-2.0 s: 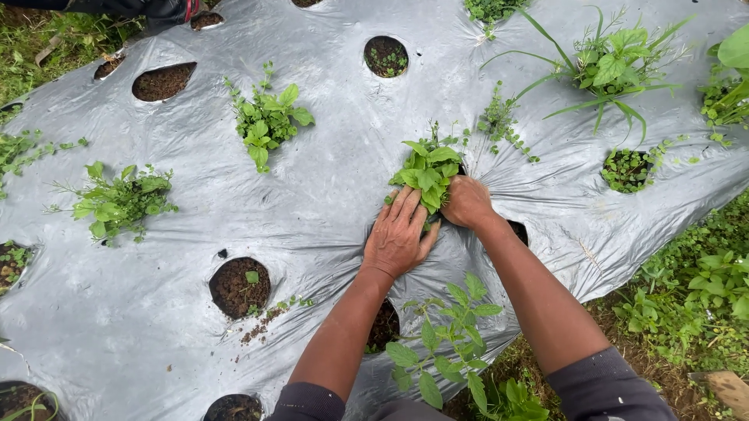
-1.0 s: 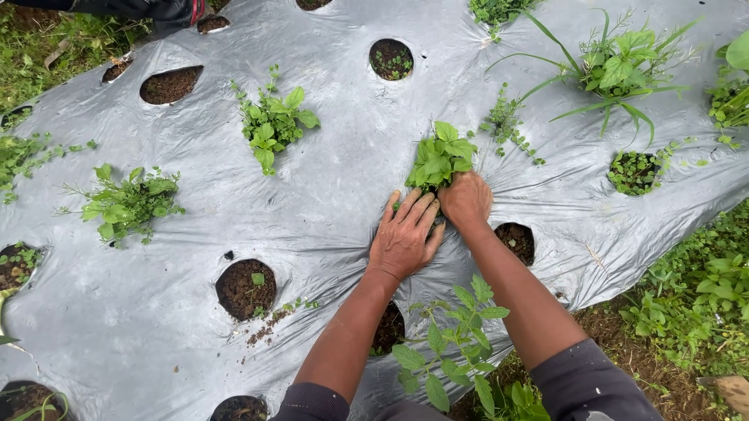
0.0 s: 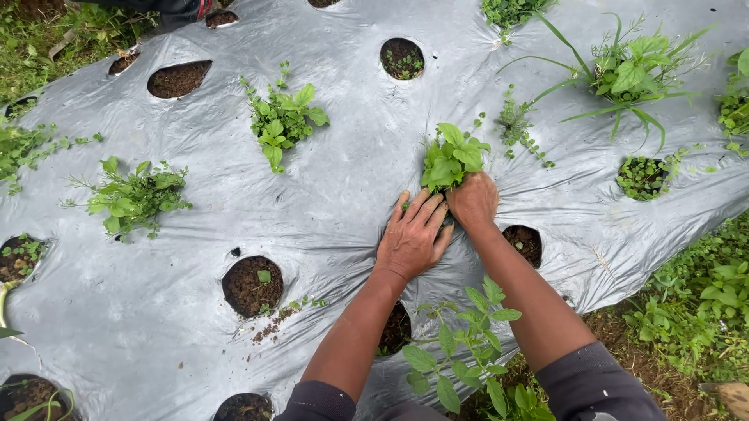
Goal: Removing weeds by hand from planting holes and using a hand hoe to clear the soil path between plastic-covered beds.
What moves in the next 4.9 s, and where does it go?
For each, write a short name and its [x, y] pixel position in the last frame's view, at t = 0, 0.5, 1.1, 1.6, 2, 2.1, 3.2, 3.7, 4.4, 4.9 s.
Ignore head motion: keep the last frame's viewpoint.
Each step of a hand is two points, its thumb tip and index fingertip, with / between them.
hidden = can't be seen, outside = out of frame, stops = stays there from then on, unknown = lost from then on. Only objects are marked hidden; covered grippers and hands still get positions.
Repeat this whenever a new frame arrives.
bunch of leafy green weeds: [453, 158] [447, 164] [467, 160] [446, 177] [481, 157] [506, 150] [444, 168] [470, 165] [499, 153] [459, 158]
left hand: [449, 226]/[446, 206] [450, 226]/[446, 207] [431, 211]/[428, 193] [423, 204]/[421, 188] [441, 208]/[437, 200] [443, 209]/[438, 202] [439, 207]/[433, 211] [436, 208]/[435, 201] [440, 213]/[445, 199] [444, 213]/[445, 204]
right hand: [459, 192]/[462, 190] [442, 190]/[456, 191] [451, 187]/[450, 173] [451, 208]/[444, 193] [472, 178]/[471, 180] [481, 159]/[481, 163] [449, 195]/[460, 189] [454, 190]/[464, 185] [483, 174]/[482, 175] [457, 185]/[471, 175]

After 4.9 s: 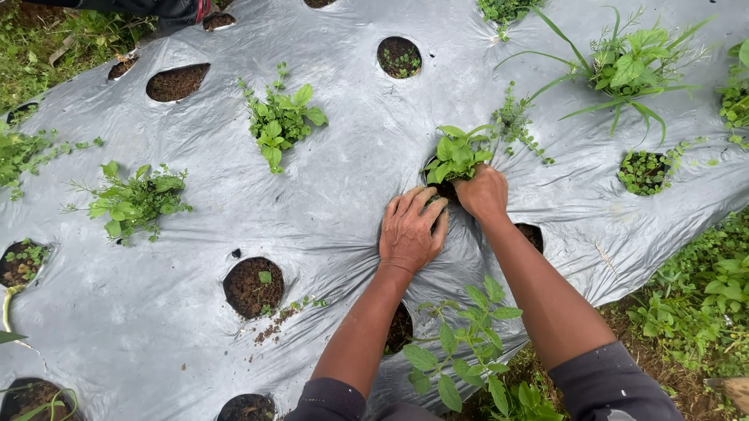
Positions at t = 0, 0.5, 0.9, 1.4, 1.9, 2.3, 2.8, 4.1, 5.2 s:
bunch of leafy green weeds: [459, 156] [455, 169] [501, 174] [551, 264] outside [586, 403] [588, 380] [588, 380] hidden
left hand: [443, 211]/[445, 202] [447, 212]/[443, 207] [451, 211]/[448, 204] [453, 217]/[455, 210] [437, 349]/[441, 336] outside [615, 419]/[594, 409] outside outside
right hand: [457, 183]/[471, 173] [458, 200]/[472, 186] [486, 201]/[484, 191] [580, 314]/[583, 293] outside outside outside outside outside

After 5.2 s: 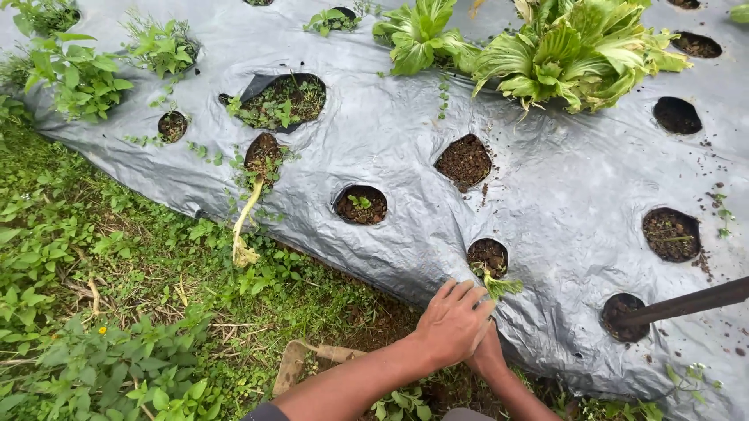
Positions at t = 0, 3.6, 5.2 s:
left hand: [486, 322]/[492, 305] outside unknown

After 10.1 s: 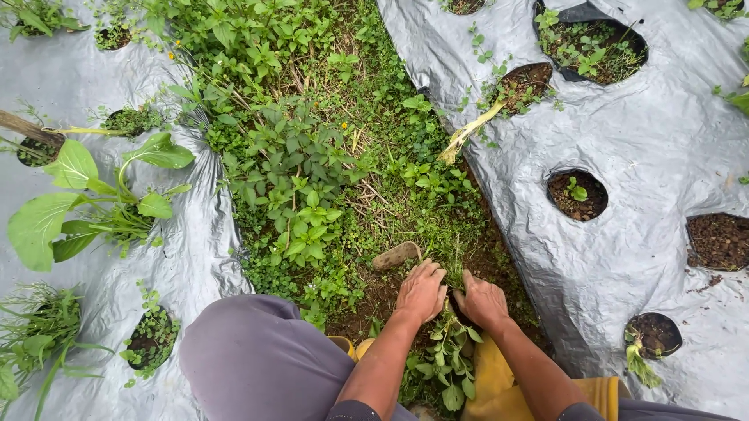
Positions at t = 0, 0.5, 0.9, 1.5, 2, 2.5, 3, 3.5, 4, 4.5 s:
hand hoe with wooden handle: [412, 255] [412, 255] [412, 255] [412, 255] [412, 255] [424, 276] [426, 277] [424, 289] [500, 271] [502, 265]
left hand: [445, 288]/[445, 274] [440, 291]/[442, 277] [443, 287]/[444, 272] [444, 282]/[443, 268] [435, 283]/[433, 269] [410, 294]/[406, 280] [411, 285]/[408, 275] [419, 251]/[417, 237] [440, 229]/[436, 229] [477, 257]/[465, 215]
right hand: [455, 295]/[466, 277] [459, 272]/[455, 256] [461, 294]/[462, 287] [468, 279]/[487, 261] [437, 288]/[442, 290] [423, 299]/[433, 295] [429, 288]/[444, 282] [417, 301]/[426, 305] [478, 286]/[490, 297] [485, 288]/[501, 291]

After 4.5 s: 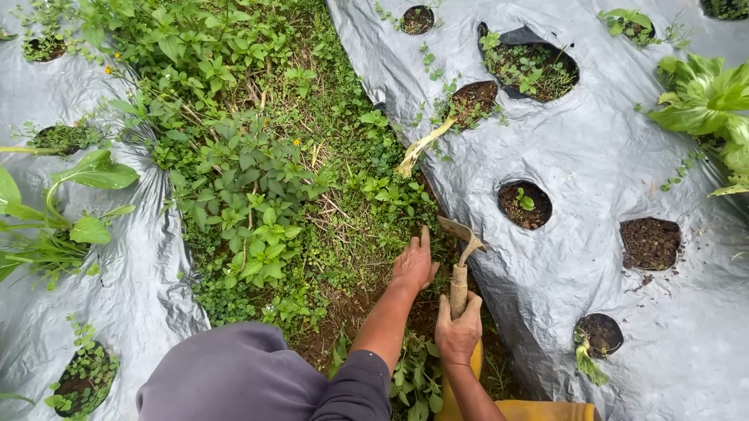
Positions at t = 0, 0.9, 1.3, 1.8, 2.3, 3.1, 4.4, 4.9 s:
hand hoe with wooden handle: [460, 275] [444, 293] [430, 318] [410, 330] [437, 293] [442, 298] [436, 290] [430, 310]
left hand: [437, 267]/[424, 226] [383, 284]/[383, 275] [355, 301]/[378, 290] [364, 305]/[386, 290] [366, 315]/[376, 316] [395, 298]/[394, 293] [377, 304]/[391, 285] [362, 312]/[393, 281]
right hand: [445, 298]/[460, 300] [445, 308]/[448, 317] [416, 326]/[433, 333] [399, 334]/[407, 339] [424, 303]/[436, 310] [427, 310]/[435, 322] [422, 301]/[433, 308] [419, 318]/[428, 323]

